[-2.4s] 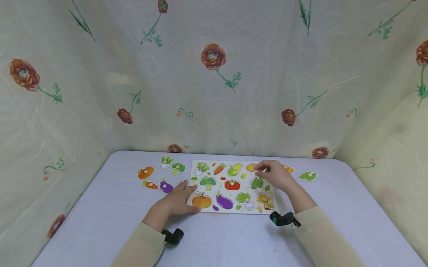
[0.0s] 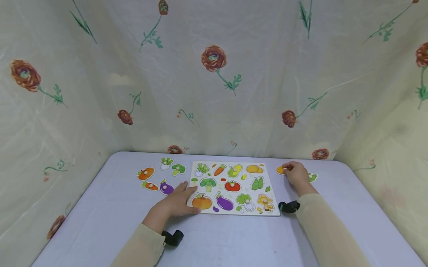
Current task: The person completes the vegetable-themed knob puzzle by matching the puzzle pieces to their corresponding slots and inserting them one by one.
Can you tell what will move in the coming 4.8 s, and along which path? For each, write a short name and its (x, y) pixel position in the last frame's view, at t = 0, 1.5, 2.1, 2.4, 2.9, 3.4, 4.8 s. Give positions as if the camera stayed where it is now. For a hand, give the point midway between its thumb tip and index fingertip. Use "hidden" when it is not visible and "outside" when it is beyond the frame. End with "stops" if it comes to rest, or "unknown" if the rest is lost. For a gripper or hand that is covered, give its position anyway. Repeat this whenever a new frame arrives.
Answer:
yellow-orange potato puzzle piece: (284, 170) (267, 162) (255, 165) (254, 168) stops
right hand: (286, 166) (272, 159) (260, 161) (259, 164) (258, 165) (259, 165) (278, 159)

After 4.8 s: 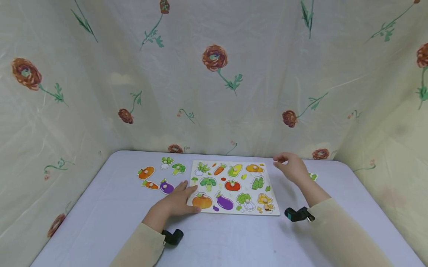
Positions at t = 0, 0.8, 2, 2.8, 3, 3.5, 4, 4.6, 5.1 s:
green pepper puzzle piece: (312, 177) (312, 177) (307, 178) (307, 177) (307, 177) (306, 176) (301, 170) (287, 171) (273, 174)
right hand: (278, 159) (303, 163) (310, 173) (310, 174) (310, 174) (311, 171) (304, 166) (289, 166) (276, 168)

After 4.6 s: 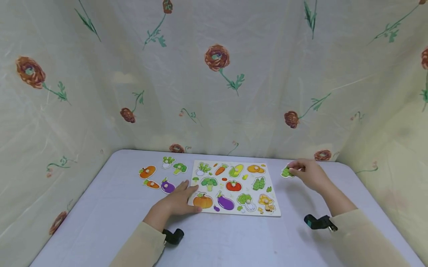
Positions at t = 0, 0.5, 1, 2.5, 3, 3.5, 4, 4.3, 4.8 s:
green pepper puzzle piece: (288, 172) (274, 174) (261, 180) (258, 184) stops
right hand: (291, 166) (277, 168) (266, 174) (262, 179) (262, 179) (269, 177) (277, 184) (280, 191) (279, 197)

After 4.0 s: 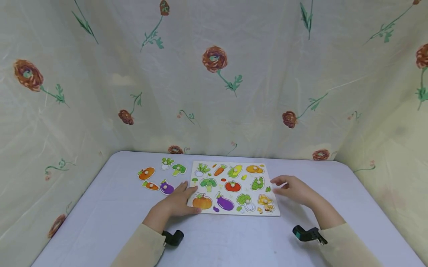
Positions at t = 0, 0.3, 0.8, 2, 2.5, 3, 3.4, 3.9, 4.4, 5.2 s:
right hand: (276, 184) (279, 191) (278, 197) stops

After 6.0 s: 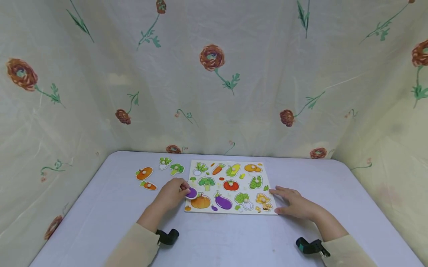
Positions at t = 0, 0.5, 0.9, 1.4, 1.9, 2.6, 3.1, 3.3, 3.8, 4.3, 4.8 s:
purple eggplant puzzle piece: (190, 192) (203, 195) (213, 199) (222, 201) stops
left hand: (200, 187) (212, 190) (221, 193) (228, 196) (230, 198) (230, 197) (223, 189) (216, 184) (201, 170) (193, 165) (189, 165)

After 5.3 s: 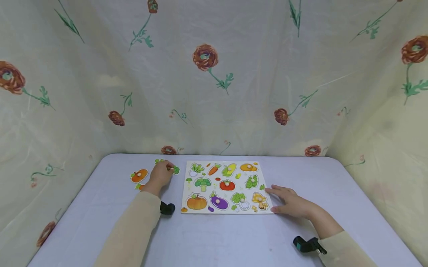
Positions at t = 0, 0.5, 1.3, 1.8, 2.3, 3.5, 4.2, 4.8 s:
green broccoli puzzle piece: (173, 170) (174, 170) (183, 169) (194, 174) (203, 181) stops
left hand: (184, 166) (184, 166) (192, 165) (203, 171) (211, 177) (213, 179) (212, 177) (194, 159)

